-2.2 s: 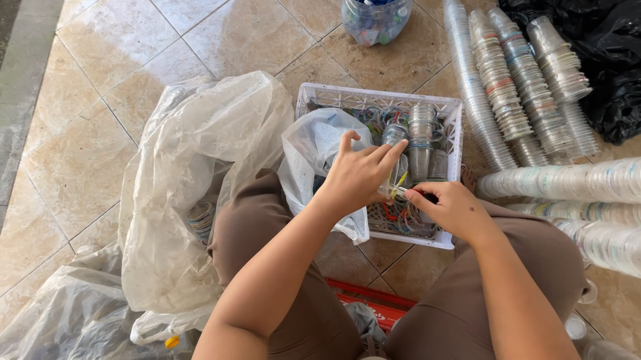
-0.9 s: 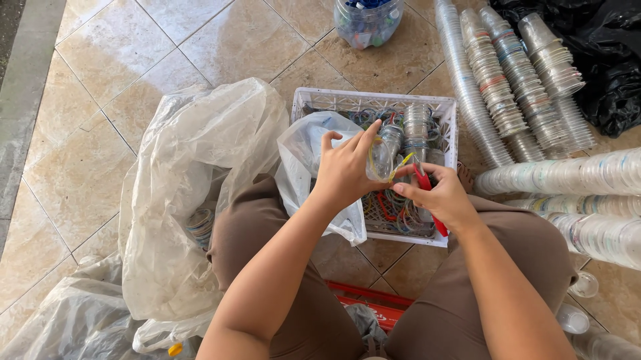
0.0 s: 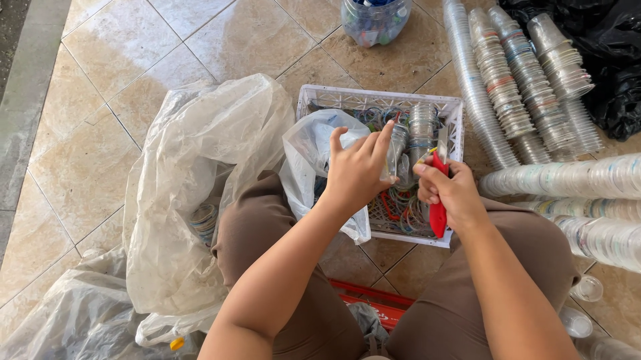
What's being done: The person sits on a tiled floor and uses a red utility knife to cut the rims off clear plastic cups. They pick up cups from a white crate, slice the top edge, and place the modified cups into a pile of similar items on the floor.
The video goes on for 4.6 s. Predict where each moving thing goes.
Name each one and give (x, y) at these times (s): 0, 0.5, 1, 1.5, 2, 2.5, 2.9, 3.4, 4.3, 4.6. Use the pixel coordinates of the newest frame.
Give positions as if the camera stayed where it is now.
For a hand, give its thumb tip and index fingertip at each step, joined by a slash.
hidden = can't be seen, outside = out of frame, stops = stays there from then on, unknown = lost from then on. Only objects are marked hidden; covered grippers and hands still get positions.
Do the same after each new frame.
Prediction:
red utility knife: (439, 188) (446, 188) (447, 188) (463, 178) (456, 180) (432, 196) (431, 197) (426, 189) (403, 178) (403, 178)
clear plastic cup: (389, 160) (398, 177) (405, 179) (425, 161) (423, 131) (393, 140) (394, 136) (367, 135) (355, 132) (356, 133)
left hand: (391, 181)/(390, 120) (412, 206)/(407, 137) (414, 223)/(419, 140) (297, 118)/(361, 92) (378, 135)/(414, 142) (388, 149)/(390, 132) (393, 148)/(392, 134) (372, 137)/(373, 129) (377, 142)/(341, 122) (377, 141)/(342, 124)
right hand: (419, 166)/(423, 166) (420, 163)/(422, 156) (426, 165)/(429, 162) (448, 153)/(454, 149) (441, 158)/(449, 159) (413, 170)/(415, 167) (413, 168)/(415, 167) (442, 150)/(418, 156) (386, 176)/(395, 162) (387, 177)/(397, 163)

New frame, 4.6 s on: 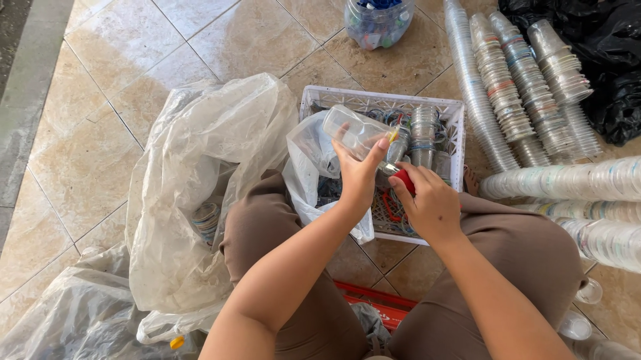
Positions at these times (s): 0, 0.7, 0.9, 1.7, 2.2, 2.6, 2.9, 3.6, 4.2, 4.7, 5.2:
red utility knife: (406, 181) (407, 183) (407, 182) (408, 179) (414, 175) (412, 178) (414, 179) stops
clear plastic cup: (360, 135) (349, 131) (355, 132) (361, 138) (354, 140) (354, 140) (359, 142) (354, 143) (354, 147) stops
left hand: (381, 143)/(346, 125) (372, 139)/(339, 121) (383, 146)/(344, 120) (385, 141)/(352, 133) (375, 134)/(348, 136) (376, 137)/(350, 136) (381, 141)/(355, 140) (374, 139)/(351, 142) (379, 144)/(353, 144) (371, 142)/(354, 147) (373, 148)/(354, 152)
right hand: (389, 179)/(400, 166) (393, 179)/(398, 169) (392, 178)/(398, 170) (388, 177)/(403, 165) (394, 173)/(411, 161) (392, 176)/(405, 166) (393, 176)/(408, 164) (392, 178)/(409, 164) (391, 178)/(410, 165) (395, 179)/(412, 165) (392, 180)/(410, 170)

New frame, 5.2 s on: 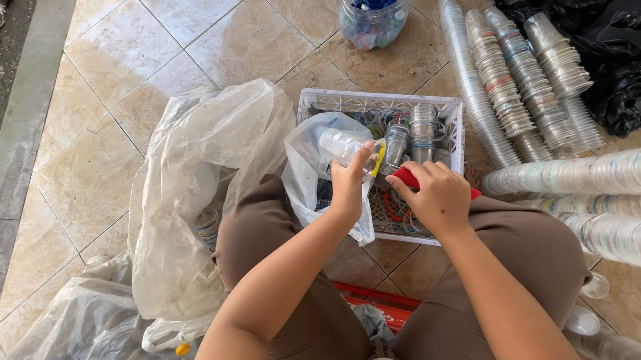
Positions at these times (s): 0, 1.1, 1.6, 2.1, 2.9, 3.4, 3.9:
red utility knife: (417, 180) (422, 179) (432, 174) (418, 177) (452, 164) (475, 158) (414, 177)
clear plastic cup: (352, 149) (352, 161) (355, 166) (368, 159) (383, 161) (391, 162) (287, 155)
yellow cup rim strip: hidden hidden hidden (396, 164) (417, 163) (439, 159) (383, 171)
left hand: (370, 147)/(353, 152) (372, 145)/(350, 161) (370, 147)/(353, 165) (374, 145)/(368, 152) (411, 160)/(371, 159) (422, 162)/(375, 162) (306, 154)/(277, 162)
right hand: (390, 178)/(409, 168) (391, 179)/(410, 171) (401, 170)/(419, 163) (387, 182)/(399, 185) (424, 159)/(424, 159) (453, 149)/(453, 151) (387, 172)/(388, 171)

